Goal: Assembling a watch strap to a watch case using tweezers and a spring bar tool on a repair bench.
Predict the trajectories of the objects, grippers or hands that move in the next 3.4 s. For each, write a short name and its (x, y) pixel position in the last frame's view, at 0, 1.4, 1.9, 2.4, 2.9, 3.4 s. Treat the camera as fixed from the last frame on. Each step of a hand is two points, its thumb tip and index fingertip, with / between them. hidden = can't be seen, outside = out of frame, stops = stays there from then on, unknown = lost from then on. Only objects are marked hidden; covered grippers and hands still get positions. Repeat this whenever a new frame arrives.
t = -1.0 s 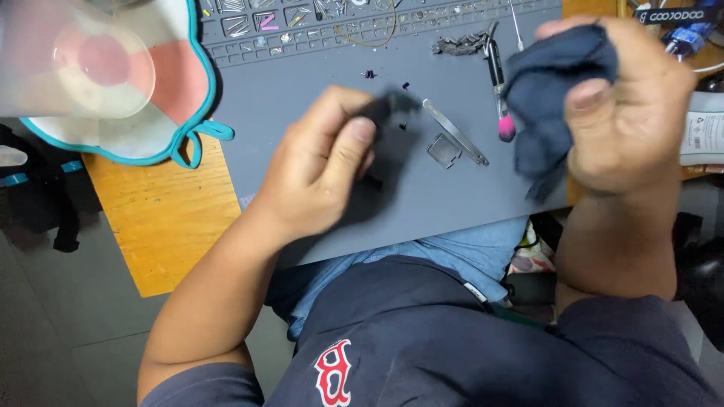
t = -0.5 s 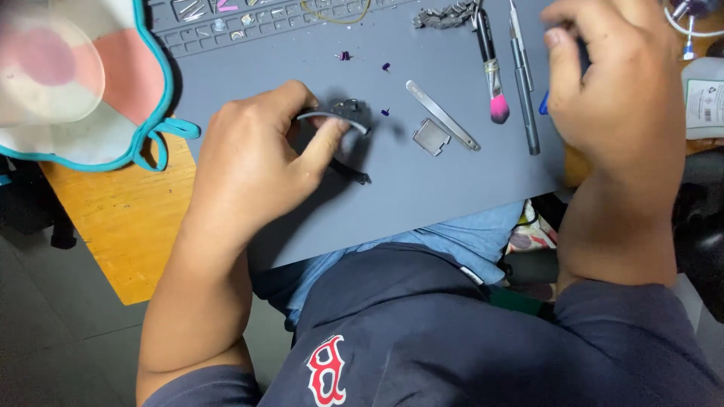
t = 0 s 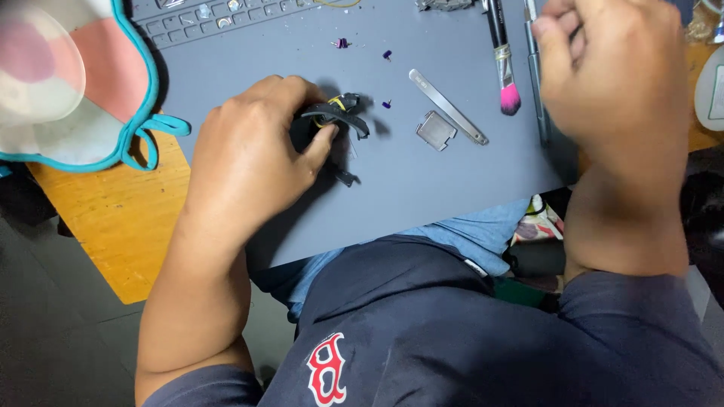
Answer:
black wristwatch with yellow accents: (334, 120) (361, 105) (352, 92) (339, 79) (327, 74) (343, 76)
metal tweezers: (448, 107) hidden hidden outside outside outside
left hand: (326, 134)/(315, 113) (361, 119)/(361, 99) (352, 104)/(358, 74) (338, 90)/(331, 70) (334, 80)/(328, 71) (353, 86)/(354, 68)
right hand: (546, 20)/(555, 36) outside unknown

